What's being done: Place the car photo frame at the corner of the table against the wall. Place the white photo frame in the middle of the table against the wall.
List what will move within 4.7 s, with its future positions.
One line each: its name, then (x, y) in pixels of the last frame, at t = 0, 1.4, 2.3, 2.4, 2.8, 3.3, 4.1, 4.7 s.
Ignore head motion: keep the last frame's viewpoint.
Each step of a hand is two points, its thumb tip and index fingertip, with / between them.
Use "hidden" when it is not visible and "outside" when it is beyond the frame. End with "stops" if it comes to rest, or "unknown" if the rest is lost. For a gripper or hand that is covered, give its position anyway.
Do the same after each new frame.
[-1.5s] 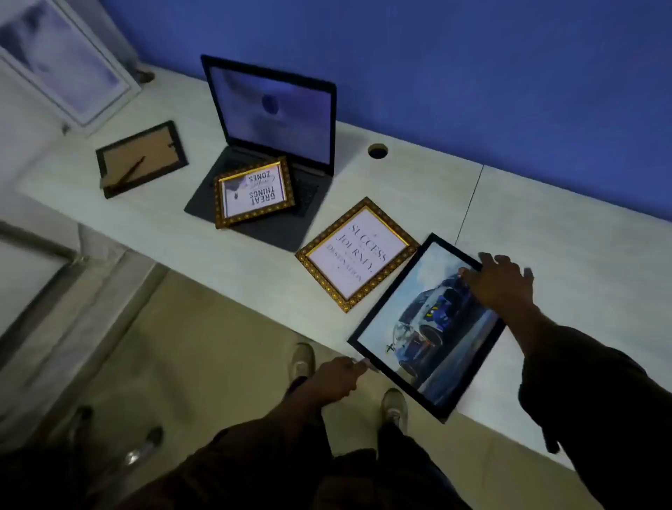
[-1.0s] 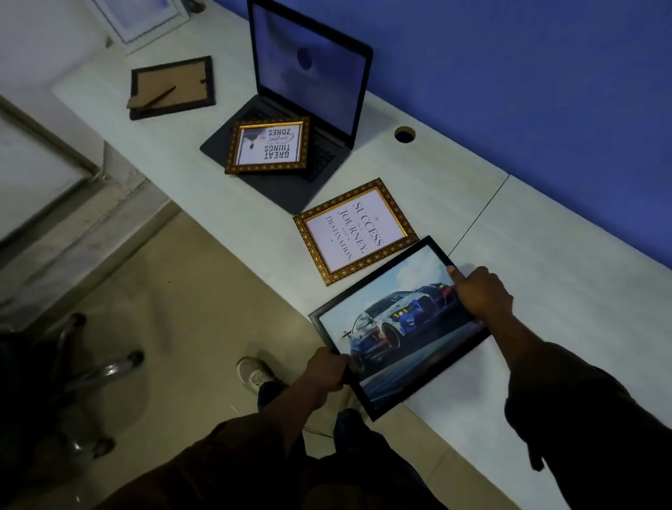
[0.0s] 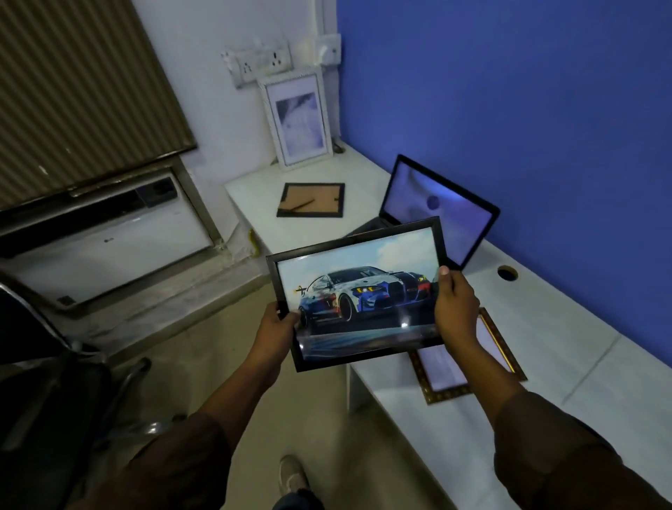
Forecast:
black-framed car photo: (362, 294) (324, 104) (390, 141) (393, 145) (398, 156) (394, 152) (383, 129) (381, 136)
left hand: (295, 313)/(294, 305) (274, 91)/(268, 81) (352, 121)/(356, 114) (357, 121)/(361, 115) (365, 132)/(369, 127) (365, 132)/(367, 126) (331, 122)/(327, 128) (265, 125)/(263, 126)
right hand: (445, 268)/(434, 276) (368, 95)/(372, 106) (404, 135)/(413, 146) (406, 140)/(416, 150) (409, 146)/(420, 156) (407, 141)/(418, 148) (385, 114)/(412, 109) (317, 107)/(335, 107)

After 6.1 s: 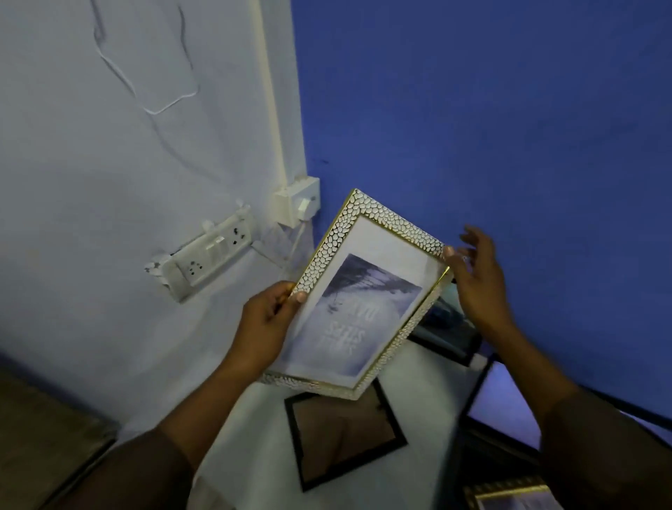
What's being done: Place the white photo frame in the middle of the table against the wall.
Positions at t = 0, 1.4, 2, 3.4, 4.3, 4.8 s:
white patterned "Small Steps" photo frame: (354, 302) outside outside outside outside outside
left hand: (302, 294)/(310, 294) outside outside outside outside outside

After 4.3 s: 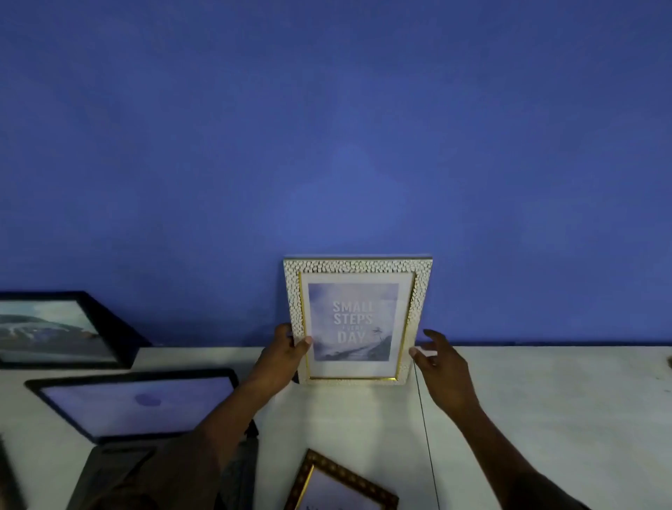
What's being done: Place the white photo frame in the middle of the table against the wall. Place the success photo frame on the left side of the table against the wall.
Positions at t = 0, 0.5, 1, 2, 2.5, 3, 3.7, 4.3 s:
gold "Success is a Journey" photo frame: (338, 492) outside outside outside outside outside outside outside
left hand: (309, 336)/(300, 331) (313, 504)/(298, 497) outside outside outside outside outside outside
right hand: (412, 347)/(420, 332) outside outside outside outside outside outside outside

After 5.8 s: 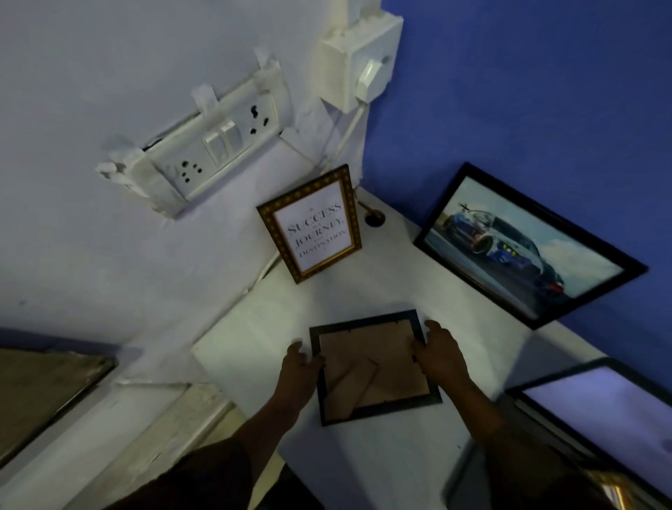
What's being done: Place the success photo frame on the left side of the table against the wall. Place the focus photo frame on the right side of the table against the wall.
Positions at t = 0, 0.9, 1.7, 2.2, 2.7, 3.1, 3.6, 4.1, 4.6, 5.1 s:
dark brown "Stay Focused" photo frame: (373, 366) (382, 351) (427, 487) outside outside outside outside outside outside outside
left hand: (323, 360)/(305, 347) (368, 417)/(357, 370) (352, 449)/(373, 458) outside outside outside outside outside outside outside
right hand: (411, 339)/(425, 322) (426, 318)/(431, 342) (516, 449)/(483, 448) outside outside outside outside outside outside outside

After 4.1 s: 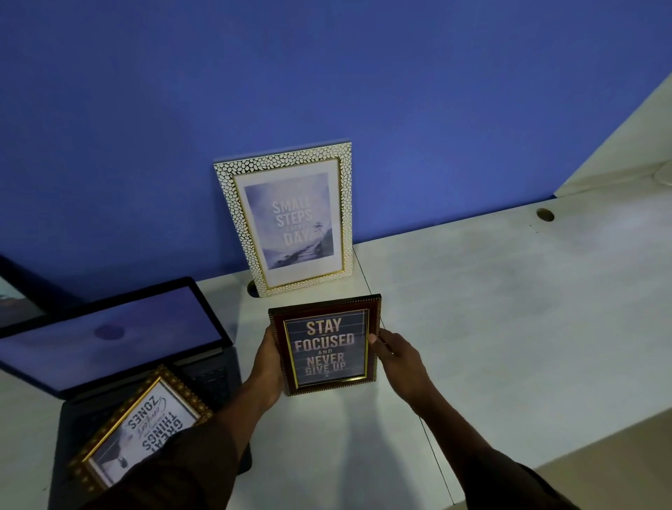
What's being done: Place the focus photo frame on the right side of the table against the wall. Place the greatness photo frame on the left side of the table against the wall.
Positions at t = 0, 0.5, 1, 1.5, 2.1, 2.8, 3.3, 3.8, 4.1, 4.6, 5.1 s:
small gold "Great Things" photo frame: (142, 433) (142, 433) (142, 433) (141, 444) (110, 449) outside outside outside outside outside outside
left hand: (280, 322)/(309, 331) (245, 352)/(275, 357) (146, 442)/(156, 442) (58, 462)/(67, 459) (36, 462)/(43, 461) outside outside outside outside outside outside
right hand: (375, 334)/(365, 333) (378, 364)/(374, 369) (244, 420)/(253, 426) (175, 414)/(191, 407) (125, 413)/(125, 410) outside outside outside outside outside outside

